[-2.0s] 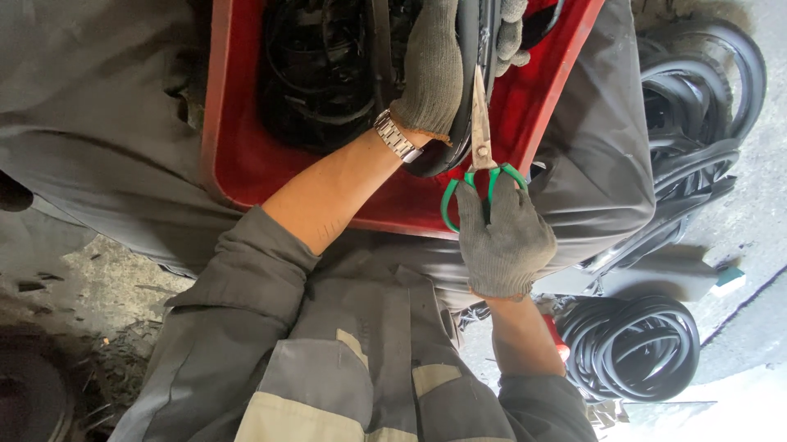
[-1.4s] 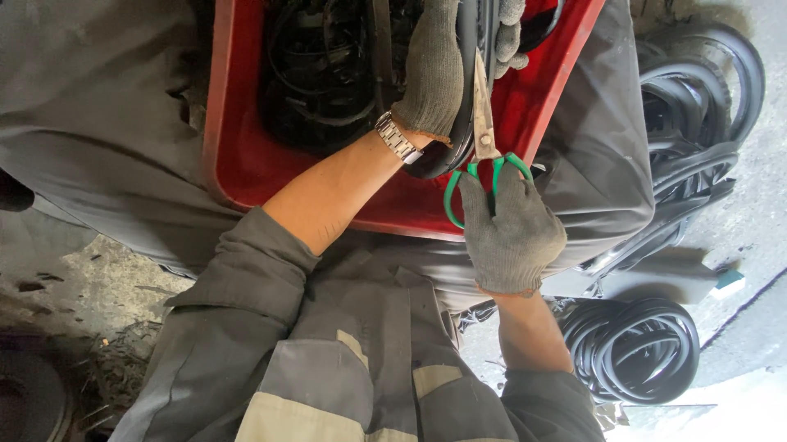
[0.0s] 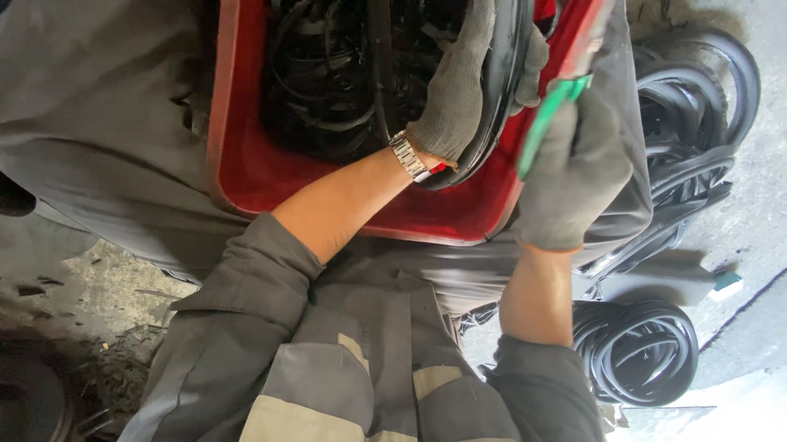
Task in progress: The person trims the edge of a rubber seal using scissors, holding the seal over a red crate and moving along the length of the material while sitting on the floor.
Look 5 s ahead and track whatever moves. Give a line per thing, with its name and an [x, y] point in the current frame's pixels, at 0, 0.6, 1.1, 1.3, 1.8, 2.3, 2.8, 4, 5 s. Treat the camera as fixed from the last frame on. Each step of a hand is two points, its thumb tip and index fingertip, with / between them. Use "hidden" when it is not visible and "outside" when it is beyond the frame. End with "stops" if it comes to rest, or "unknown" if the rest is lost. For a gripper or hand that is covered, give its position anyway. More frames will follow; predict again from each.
green-handled scissors: [574, 71] [500, 159] [506, 117] [506, 111] [578, 102] [471, 145] [480, 140] [449, 177] [427, 150]
black rubber seal: [502, 80] [487, 72] [486, 72] [486, 72] [494, 72] [442, 69] [423, 64] [419, 71] [412, 70]
left hand: [481, 3]/[528, 56] outside/[519, 48] [466, 36]/[512, 42] [488, 45]/[519, 50] outside/[519, 44] outside [402, 12]/[392, 3] [395, 30]/[376, 0] [393, 21]/[385, 8]
right hand: [559, 101]/[562, 96] [485, 196]/[506, 186] [481, 154]/[507, 150] [478, 151]/[513, 150] [564, 135]/[534, 134] [471, 187]/[472, 169] [469, 183]/[465, 164] [442, 202]/[449, 194] [418, 184]/[433, 166]

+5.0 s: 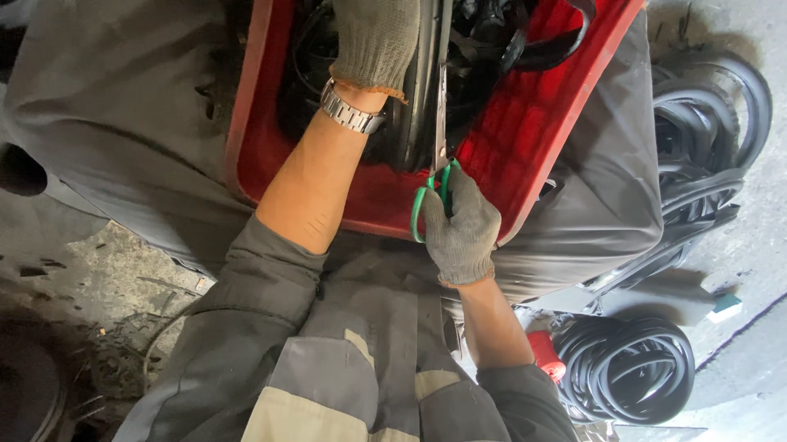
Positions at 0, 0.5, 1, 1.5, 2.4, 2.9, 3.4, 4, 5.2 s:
green-handled scissors: [440, 155] [440, 148] [500, 90] [488, 151] [451, 97] [477, 27] outside [535, 121] [440, 123]
black rubber seal: [424, 74] [425, 74] [443, 75] [473, 77] [428, 77] [436, 76] [466, 78] [512, 90] [430, 71]
left hand: [409, 24]/[402, 11] [418, 15]/outside unknown
right hand: [429, 189]/[445, 171] [427, 181]/[443, 162] [490, 127]/[488, 115] [481, 187]/[468, 174] [442, 141]/[449, 136] [470, 65]/[473, 73] outside [497, 161]/[494, 146] [423, 155]/[442, 142]

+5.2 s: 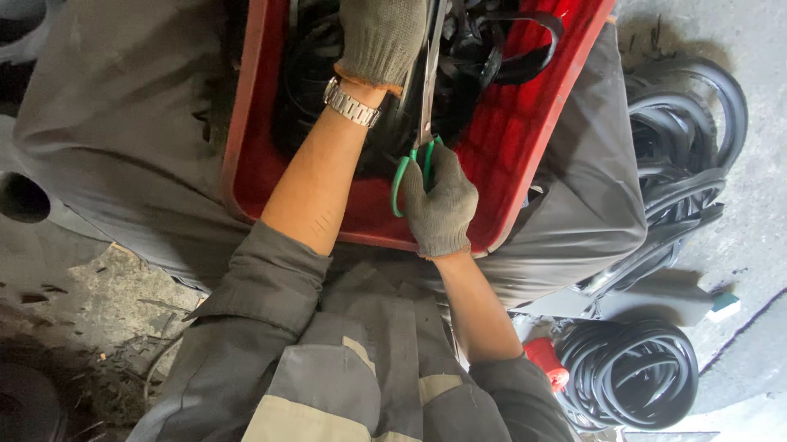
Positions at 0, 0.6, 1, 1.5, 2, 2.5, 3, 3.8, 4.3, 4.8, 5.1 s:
green-handled scissors: [425, 128] [433, 120] [450, 98] [472, 110] [451, 103] [504, 5] [467, 88] [437, 113] [515, 6] [468, 134] [455, 160]
black rubber seal: [417, 80] [427, 85] [439, 91] [467, 85] [443, 85] [451, 92] [446, 84] [425, 104] [446, 120] [455, 118] [438, 116]
left hand: outside/[409, 13] [435, 27]/[425, 17] [461, 16]/outside [483, 25]/outside outside/[444, 12] outside [468, 18]/outside [444, 20]/outside [471, 29]/outside [477, 47]/outside [451, 15]/outside
right hand: [411, 159]/[428, 147] [415, 151]/[431, 147] [438, 131]/[447, 127] [465, 143]/[457, 137] [438, 137]/[448, 131] [502, 25]/[501, 38] [463, 128]/[456, 117] [423, 147]/[432, 146] [508, 46]/[499, 52] [464, 165]/[452, 156] [451, 194]/[444, 183]

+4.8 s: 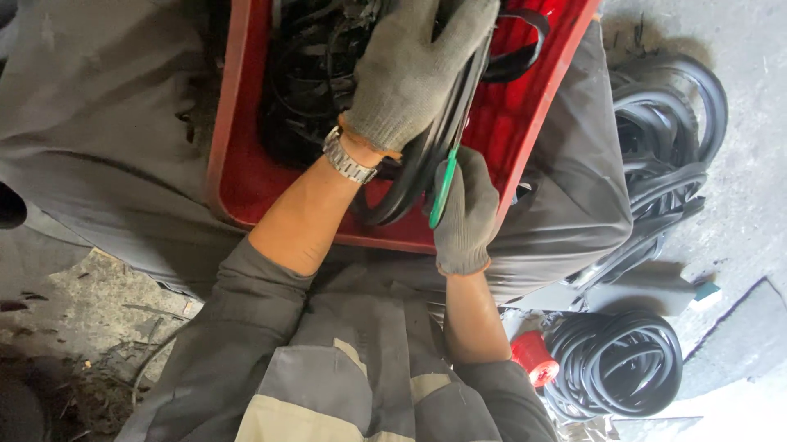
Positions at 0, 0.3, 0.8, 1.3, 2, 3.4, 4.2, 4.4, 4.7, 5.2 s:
green-handled scissors: [459, 133] [446, 158] [427, 138] [475, 36] [527, 116] [478, 62] [458, 111] [446, 142] [436, 137] [429, 110]
black rubber seal: [445, 117] [428, 115] [408, 118] [423, 111] [525, 98] [453, 77] [445, 82] [440, 84] [432, 99] [417, 100]
left hand: [466, 46]/outside [439, 14]/outside [415, 21]/[410, 9] [448, 17]/outside [519, 39]/[524, 19] [462, 28]/outside [456, 10]/outside [440, 8]/outside outside [440, 17]/[421, 1]
right hand: [455, 164]/[443, 154] [442, 193]/[435, 182] [418, 172]/[426, 169] [473, 76]/[467, 84] [507, 134]/[500, 119] [464, 97]/[468, 94] [449, 149]/[445, 143] [440, 175]/[440, 165] [423, 171]/[432, 161] [411, 145]/[425, 146]

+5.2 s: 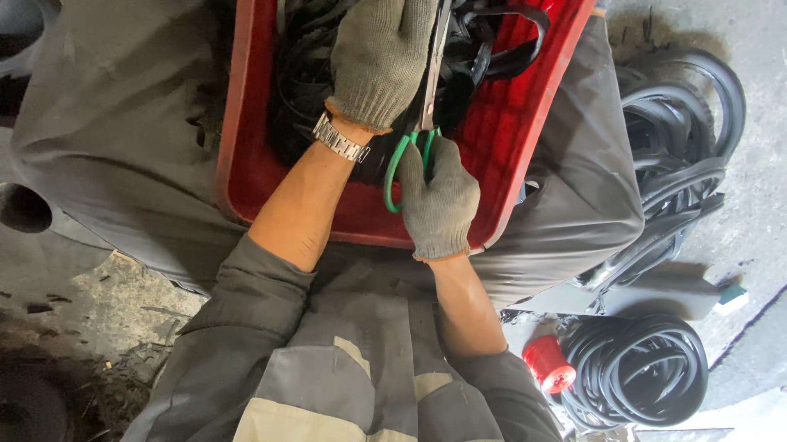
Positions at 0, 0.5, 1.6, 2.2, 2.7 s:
green-handled scissors: [427, 113] [463, 55] [430, 156] [425, 115] [484, 47]
black rubber seal: [416, 104] [439, 83] [421, 117] [409, 116] [435, 118]
left hand: [435, 24]/[416, 9] [450, 22]/outside [426, 25]/outside [423, 45]/[417, 27] [466, 37]/outside
right hand: [410, 147]/[424, 148] [449, 89]/[458, 93] [422, 188]/[429, 178] [413, 149]/[424, 156] [475, 76]/[479, 95]

